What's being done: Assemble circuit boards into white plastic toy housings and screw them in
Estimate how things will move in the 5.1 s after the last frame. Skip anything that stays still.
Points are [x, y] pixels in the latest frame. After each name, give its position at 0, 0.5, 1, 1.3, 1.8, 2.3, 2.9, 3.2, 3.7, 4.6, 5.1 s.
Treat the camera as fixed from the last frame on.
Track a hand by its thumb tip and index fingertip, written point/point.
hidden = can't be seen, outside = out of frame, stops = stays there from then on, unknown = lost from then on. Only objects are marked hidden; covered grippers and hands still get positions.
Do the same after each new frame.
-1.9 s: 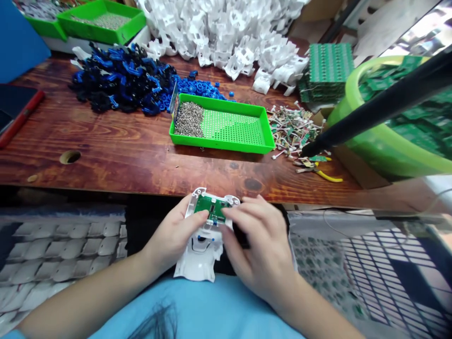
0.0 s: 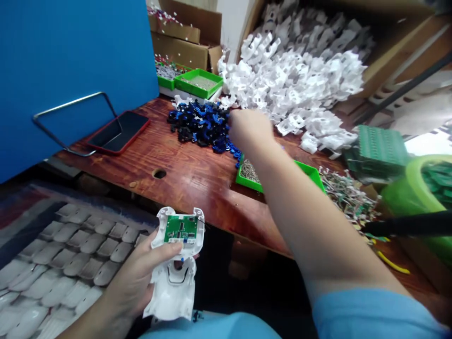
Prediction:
white plastic toy housing with circuit board: [177, 260] [186, 260] [191, 237] [210, 219] [229, 220] [243, 224] [249, 232] [262, 243] [267, 246] [271, 250] [277, 230]
small round blue button: hidden hidden hidden hidden [266, 220] [270, 221] [276, 223] [259, 255] [259, 257] [262, 263] [269, 237]
left hand: [188, 243]/[186, 228] [187, 263]/[194, 234] [193, 236]/[197, 212] [220, 228]/[211, 200] [248, 226]/[230, 202] [265, 233]/[242, 200] [272, 246]/[245, 204] [286, 265]/[267, 220] [288, 268]/[275, 224] [283, 272]/[281, 225] [292, 244]/[280, 213]

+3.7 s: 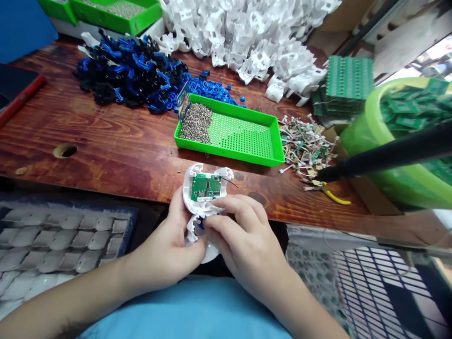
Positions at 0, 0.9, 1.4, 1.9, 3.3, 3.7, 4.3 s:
white plastic toy housing with circuit board: [204, 210] [207, 214] [221, 191] [232, 186] stops
small round blue button: [201, 222] [202, 227] [217, 200] [226, 193] stops
black and blue plastic bracket: hidden hidden hidden hidden hidden [122, 102] [119, 114]
left hand: [217, 229]/[210, 186] [212, 234]/[214, 185] [228, 203]/[223, 173] [224, 201]/[211, 156] unknown
right hand: [214, 227]/[206, 221] [212, 236]/[206, 229] [227, 234]/[235, 196] [232, 217]/[235, 200] [309, 177]/[316, 177] [340, 177]/[339, 178] [293, 198]/[292, 191]

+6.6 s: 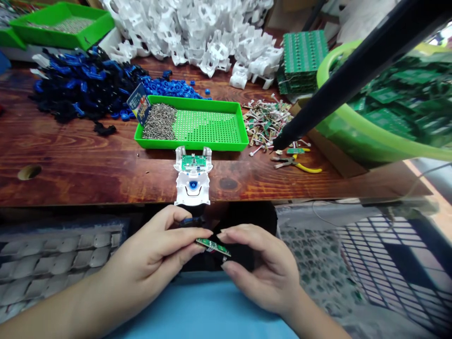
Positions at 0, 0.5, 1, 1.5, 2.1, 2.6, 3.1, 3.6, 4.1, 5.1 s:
black and blue plastic bracket: [192, 222] [191, 223] [205, 239] [218, 255] [215, 244] [209, 241] [208, 241] [209, 243] [206, 244] [199, 254]
small circuit board with wire connector: [213, 247] [215, 246] [227, 289] [258, 207] [217, 230] [213, 237] [215, 240] [215, 241] [211, 243] [202, 247]
left hand: [193, 242]/[216, 234] [194, 243]/[216, 237] [224, 279]/[226, 305] [213, 251]/[222, 239] [214, 239]/[214, 227] [211, 242]/[214, 231] [201, 248]/[213, 231] [204, 248]/[216, 234] [207, 251]/[219, 238] [199, 256]/[205, 244]
right hand: [227, 264]/[227, 236] [226, 256]/[224, 253] [223, 296]/[216, 275] [259, 219]/[259, 201] [231, 242]/[224, 233] [231, 246]/[218, 238] [236, 245]/[220, 241] [235, 246]/[219, 244] [229, 245]/[215, 245] [215, 260]/[213, 245]

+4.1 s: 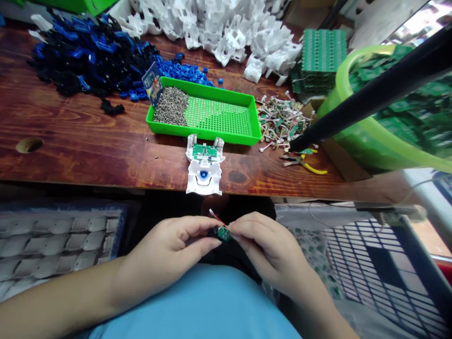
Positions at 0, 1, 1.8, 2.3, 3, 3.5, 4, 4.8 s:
white plastic toy housing with circuit board: [204, 166] [204, 166] [204, 166] [204, 166] [199, 173] [198, 185] [199, 191] [192, 191]
black and blue plastic bracket: [218, 233] [215, 241] [192, 233] [206, 172] [202, 188] [197, 201] [196, 207] [190, 212]
small circuit board with wire connector: [222, 232] [218, 235] [193, 222] [205, 163] [199, 180] [196, 194] [193, 199] [189, 202]
left hand: [219, 239]/[230, 227] [214, 243]/[223, 232] [190, 228]/[192, 179] [173, 210]/[180, 190] [204, 188]/[203, 174] [204, 197]/[202, 181] [203, 201]/[210, 189] [189, 236]/[200, 190]
right hand: [241, 235]/[228, 234] [226, 249]/[230, 233] [207, 244]/[204, 218] [214, 180]/[211, 158] [209, 193]/[199, 180] [210, 199]/[202, 194] [207, 218]/[199, 197] [194, 219]/[199, 216]

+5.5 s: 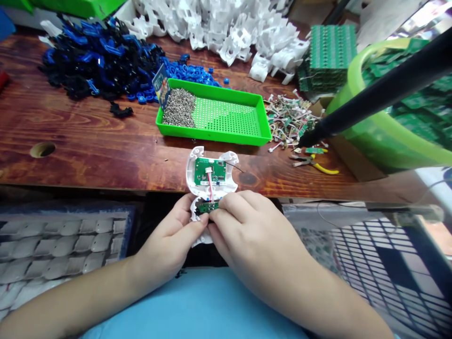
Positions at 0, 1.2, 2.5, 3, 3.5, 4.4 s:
white plastic toy housing with circuit board: [209, 193] [221, 201] [232, 174] [224, 174] [221, 174] [217, 172]
black and blue plastic bracket: [206, 213] hidden [230, 186] [222, 183] [219, 185] [215, 178]
small circuit board with wire connector: [208, 206] hidden [230, 177] [223, 178] [219, 180] [215, 174]
black electric screwdriver: [378, 89] [378, 89] outside outside outside [280, 8]
left hand: [209, 213]/[214, 191] [209, 227]/[221, 197] [228, 176]/[234, 163] [228, 173]/[230, 163] [220, 177]/[226, 170] [225, 169]/[225, 162]
right hand: [212, 224]/[218, 232] [234, 220]/[233, 221] [442, 77]/outside [404, 3]/[383, 10] [293, 18]/[285, 25] unknown

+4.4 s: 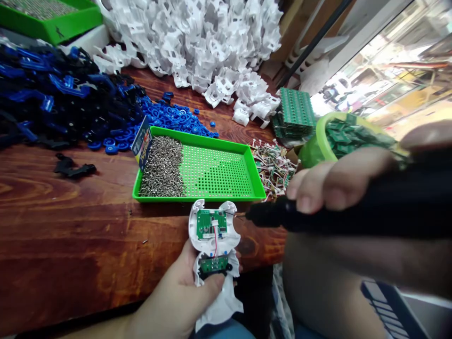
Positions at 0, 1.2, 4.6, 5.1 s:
left hand: [231, 268]/[222, 233] [232, 273]/[222, 235] [225, 265]/[222, 239] [227, 264]/[215, 220]

